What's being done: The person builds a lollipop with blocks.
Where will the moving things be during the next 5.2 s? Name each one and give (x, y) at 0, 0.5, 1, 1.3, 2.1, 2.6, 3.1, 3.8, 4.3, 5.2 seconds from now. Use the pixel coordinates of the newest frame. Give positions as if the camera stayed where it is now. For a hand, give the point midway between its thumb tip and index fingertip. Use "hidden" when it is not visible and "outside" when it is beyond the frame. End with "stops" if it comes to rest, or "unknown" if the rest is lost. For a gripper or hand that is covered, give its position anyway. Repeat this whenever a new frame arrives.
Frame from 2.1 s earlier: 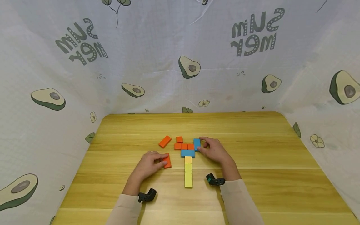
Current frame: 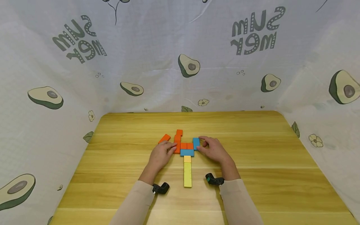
orange square block: (178, 138) (177, 137) (178, 135) (178, 134) (178, 134) (178, 134) (178, 134) (178, 134) (175, 133) (174, 129)
left hand: (183, 147) (183, 146) (183, 144) (184, 144) (184, 143) (184, 143) (182, 136) (184, 132) (180, 130) (181, 131)

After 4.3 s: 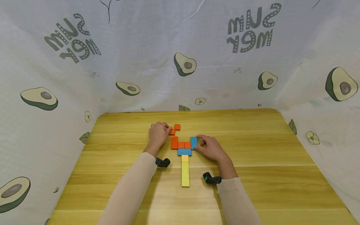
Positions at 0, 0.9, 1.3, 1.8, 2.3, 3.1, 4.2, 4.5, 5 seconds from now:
orange square block: (172, 133) (171, 129) (184, 134) (187, 138) stops
left hand: (178, 129) (178, 130) (191, 135) (193, 137) (194, 138) (194, 138) (186, 127) (183, 125) (182, 127)

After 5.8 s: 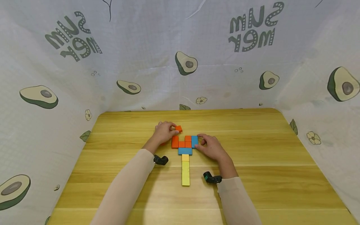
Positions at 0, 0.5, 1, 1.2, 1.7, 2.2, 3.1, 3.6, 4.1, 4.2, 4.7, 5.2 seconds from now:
orange square block: (178, 129) (181, 133) (182, 138) stops
left hand: (185, 130) (187, 135) (188, 139) (187, 138) (180, 139) (180, 143) (180, 143) (180, 143) (178, 142) (176, 141) (168, 143) (167, 142)

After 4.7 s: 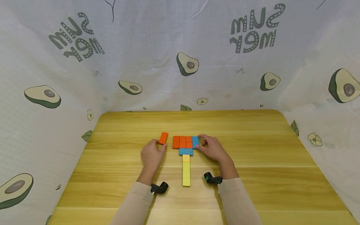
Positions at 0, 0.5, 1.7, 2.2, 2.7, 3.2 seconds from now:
orange rectangular block: (163, 138) (164, 137) (181, 131) (186, 130) (186, 132) hidden
left hand: (169, 144) (168, 142) (184, 132) (188, 131) (188, 131) unknown

